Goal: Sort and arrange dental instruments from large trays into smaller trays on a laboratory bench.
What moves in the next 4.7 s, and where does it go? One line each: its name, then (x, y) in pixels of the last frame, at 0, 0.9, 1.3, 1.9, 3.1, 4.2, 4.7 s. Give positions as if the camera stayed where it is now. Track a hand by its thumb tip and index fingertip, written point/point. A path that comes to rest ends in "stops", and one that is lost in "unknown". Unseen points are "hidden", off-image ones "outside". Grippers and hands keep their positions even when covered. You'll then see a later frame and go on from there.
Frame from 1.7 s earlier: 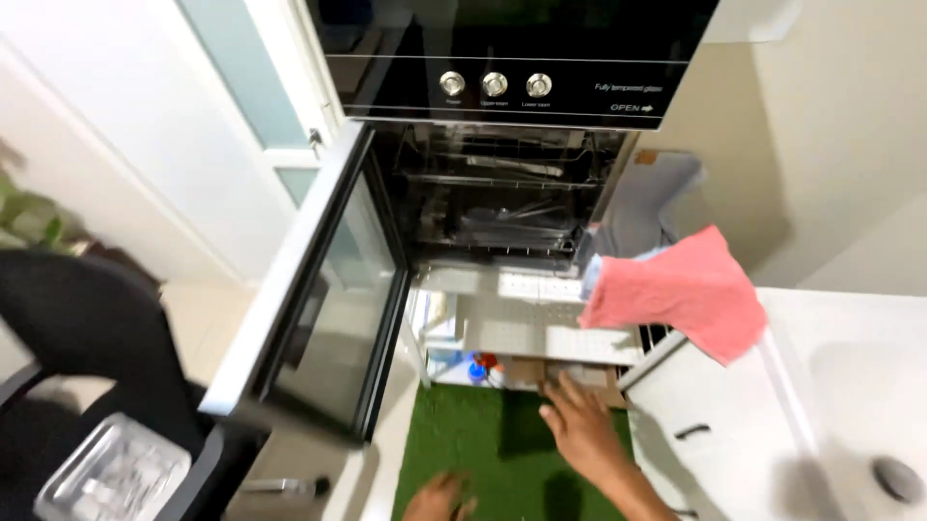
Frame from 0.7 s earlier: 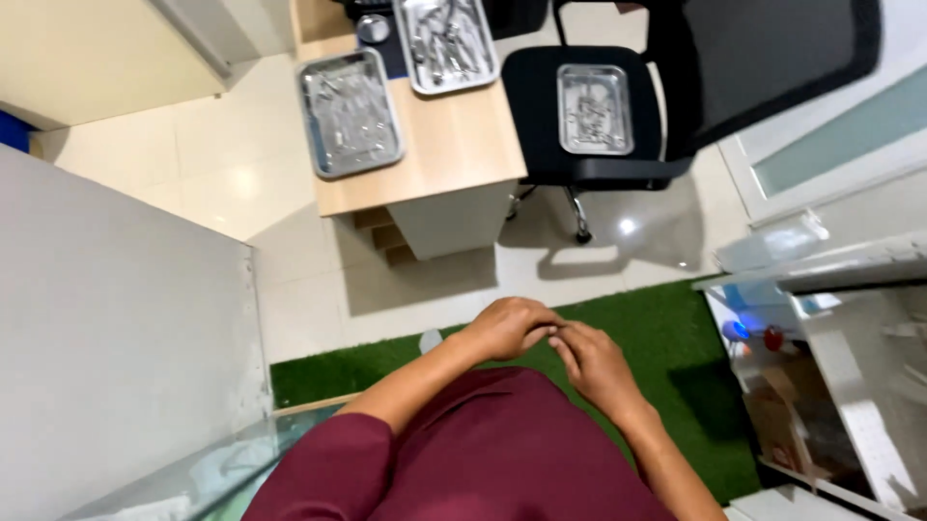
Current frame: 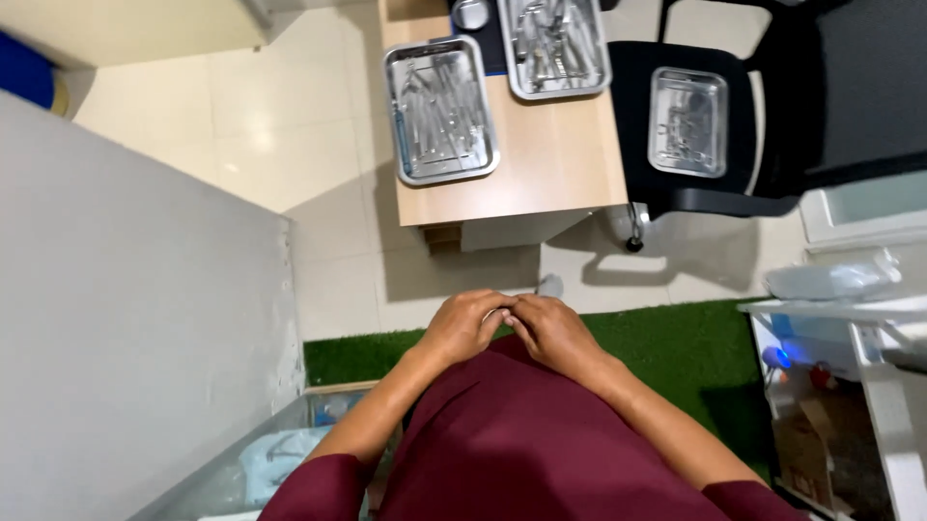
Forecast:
left hand: (505, 315)/(511, 303) (409, 127)/(406, 103) (421, 88)/(411, 54) (414, 103)/(411, 54) (385, 56)/(387, 33) (393, 60)/(396, 26) (374, 75)/(382, 47)
right hand: (507, 320)/(508, 309) (459, 156)/(460, 137) (463, 154)/(463, 145) (417, 98)/(414, 58) (420, 109)/(423, 79) (432, 115)/(409, 82) (418, 124)/(397, 86)

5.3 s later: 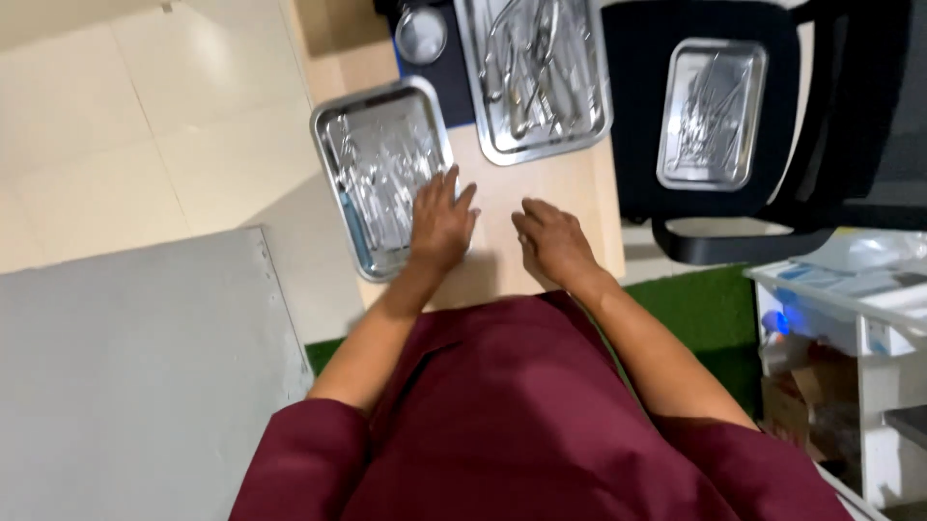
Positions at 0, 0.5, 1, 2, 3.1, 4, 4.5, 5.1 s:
left hand: (473, 210)/(470, 183) (501, 256)/(492, 202) (513, 225)/(492, 163) (516, 198)/(498, 146) (524, 164)/(514, 107) (521, 187)/(507, 119) (533, 187)/(513, 120) (536, 190)/(513, 125)
right hand: (523, 234)/(514, 212) (526, 231)/(525, 219) (519, 218)/(520, 185) (521, 198)/(517, 166) (534, 176)/(535, 132) outside outside outside

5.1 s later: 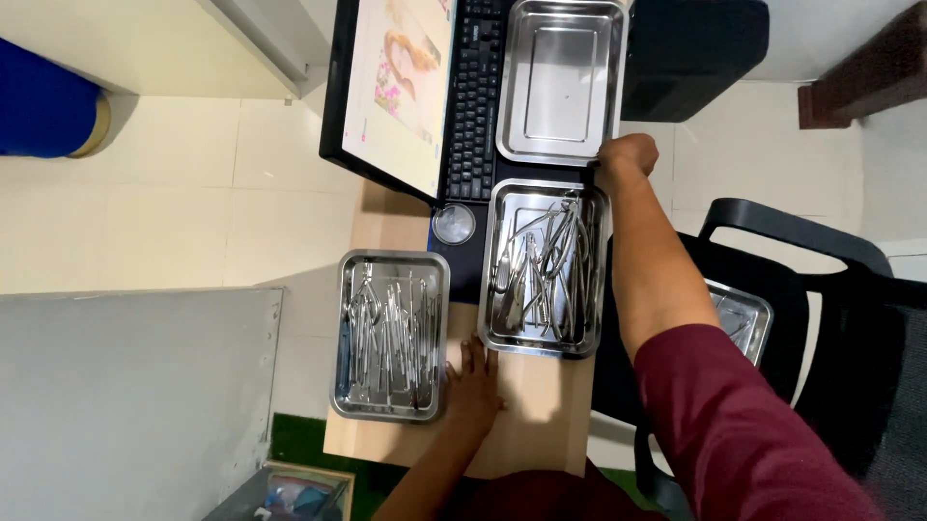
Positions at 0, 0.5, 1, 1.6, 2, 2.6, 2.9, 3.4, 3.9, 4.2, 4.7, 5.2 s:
steel tray of thin dental instruments: (390, 334) (390, 334) (390, 334) (390, 334) (390, 334) (390, 334) (428, 298) (421, 291) (426, 275) (438, 283) stops
shallow steel tray: (561, 82) (552, 96) (572, 161) (550, 382) (570, 390) (568, 390) (572, 390) (581, 375) (579, 374) (587, 394) stops
left hand: (503, 406)/(488, 341) (503, 408)/(485, 342) (499, 393)/(486, 333) (465, 377)/(457, 365) (488, 393)/(472, 381) (442, 351)/(443, 357) (426, 344)/(430, 347) (433, 344)/(439, 341) (442, 337)/(452, 349) (421, 300)/(413, 298) (418, 285)/(410, 283) (432, 320)/(426, 323)
right hand: (603, 149)/(614, 151) (602, 146)/(600, 149) (620, 252)/(617, 246) (637, 376)/(644, 361) (650, 369)/(660, 360) (650, 395)/(669, 387) (655, 393)/(672, 385) (656, 390)/(676, 370) (641, 398)/(681, 379) (568, 425)/(576, 397) (554, 426)/(558, 389) (517, 422)/(521, 405)

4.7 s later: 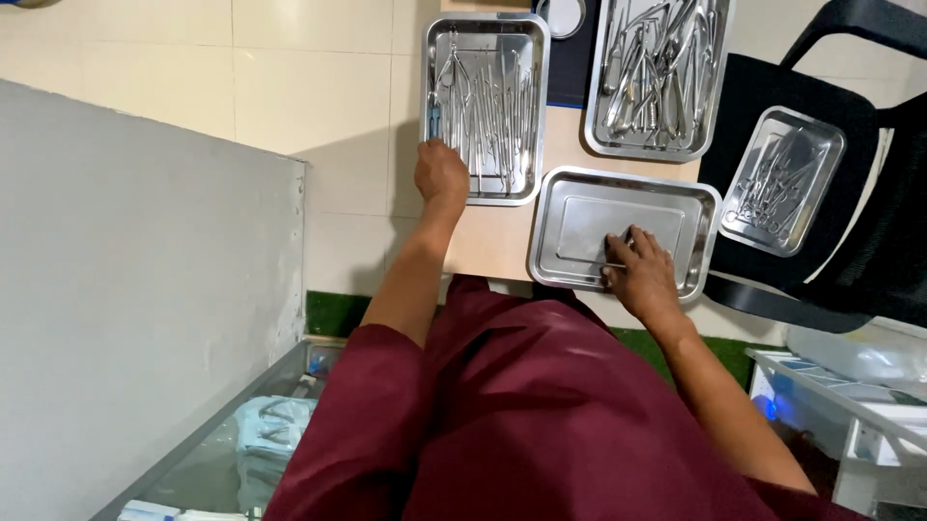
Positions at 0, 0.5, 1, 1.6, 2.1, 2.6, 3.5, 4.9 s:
steel dental tweezers: hidden (464, 159) (573, 237) (652, 230) (645, 226) stops
left hand: (451, 149)/(442, 149) (483, 167)/(474, 174) (586, 253)/(585, 246) (456, 175)/(453, 176) (445, 164)/(446, 165) (461, 164)/(452, 168) (627, 253)/(624, 248) (449, 163)/(442, 165)
right hand: (607, 274)/(609, 237) (586, 254)/(588, 237) (604, 259)/(603, 246) (668, 240)/(670, 239) (661, 253)/(666, 249) (653, 264)/(657, 256) (637, 269)/(644, 259) (654, 264)/(657, 258)

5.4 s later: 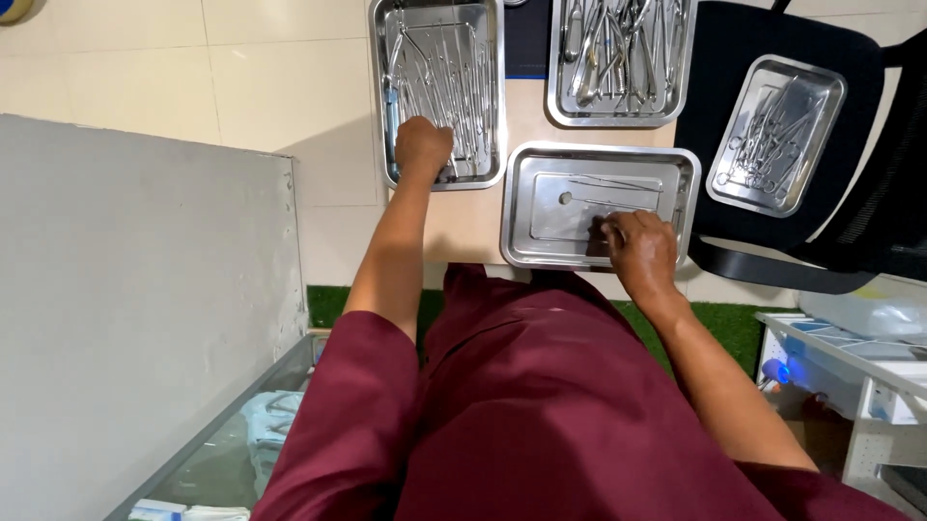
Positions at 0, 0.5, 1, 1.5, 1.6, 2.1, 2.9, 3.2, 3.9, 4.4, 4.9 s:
thin steel dental probe: hidden (445, 137) (550, 167) (716, 260) (747, 269) (769, 289) (621, 236) (620, 228) (631, 233) stops
left hand: (443, 131)/(430, 138) (465, 138)/(462, 140) (546, 178)/(550, 181) (651, 256)/(642, 258) (668, 272)/(660, 274) (689, 290)/(677, 284) (493, 224)/(484, 209) (494, 226)/(484, 213) (508, 233)/(499, 222) (514, 231)/(507, 217) (520, 234)/(513, 220)
right hand: (608, 228)/(612, 222) (592, 220)/(597, 213) (559, 218)/(551, 212) (641, 290)/(633, 280) (653, 304)/(647, 294) (672, 314)/(668, 301) (623, 234)/(618, 230) (618, 231)/(614, 223) (627, 241)/(625, 213) (629, 243)/(630, 236) (627, 236)/(631, 234)

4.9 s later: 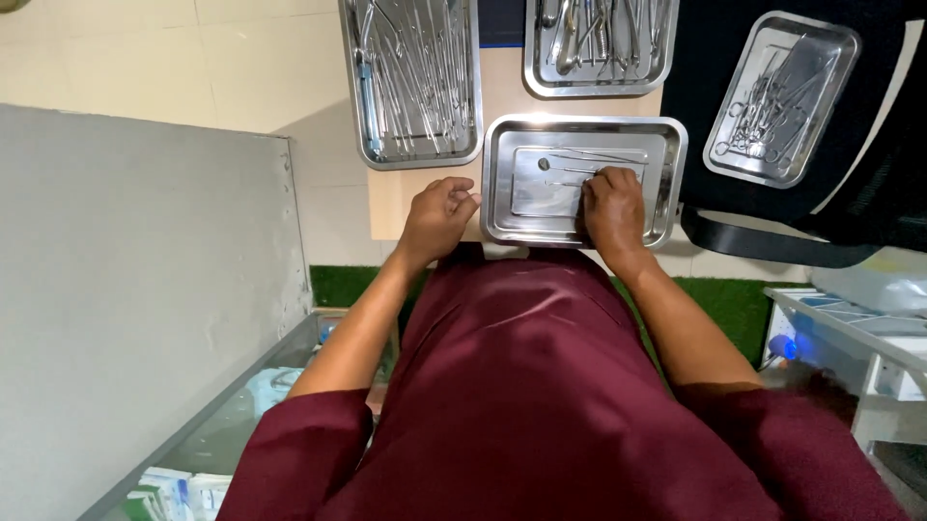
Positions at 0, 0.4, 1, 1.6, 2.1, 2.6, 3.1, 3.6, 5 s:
thin steel dental probe: (588, 185) (590, 184) (623, 186) (623, 186) (623, 186) (623, 186) (623, 186) (623, 186) hidden
thin steel dental probe: hidden hidden hidden hidden hidden (455, 67) (450, 74) (430, 60) (557, 125)
left hand: (477, 197)/(470, 184) (482, 194)/(472, 181) (467, 142)/(472, 127) (476, 119)/(489, 91) (469, 125)/(489, 82) (468, 114)/(468, 83) (467, 94)/(464, 85) (428, 64)/(434, 76) (561, 157)/(559, 156)
right hand: (587, 189)/(590, 186) (591, 187)/(594, 187) (584, 207)/(584, 198) (570, 214)/(573, 206) (571, 218)/(571, 209) (573, 223)/(575, 215) (569, 224)/(572, 217) (570, 226)/(573, 218) (568, 198)/(570, 182)

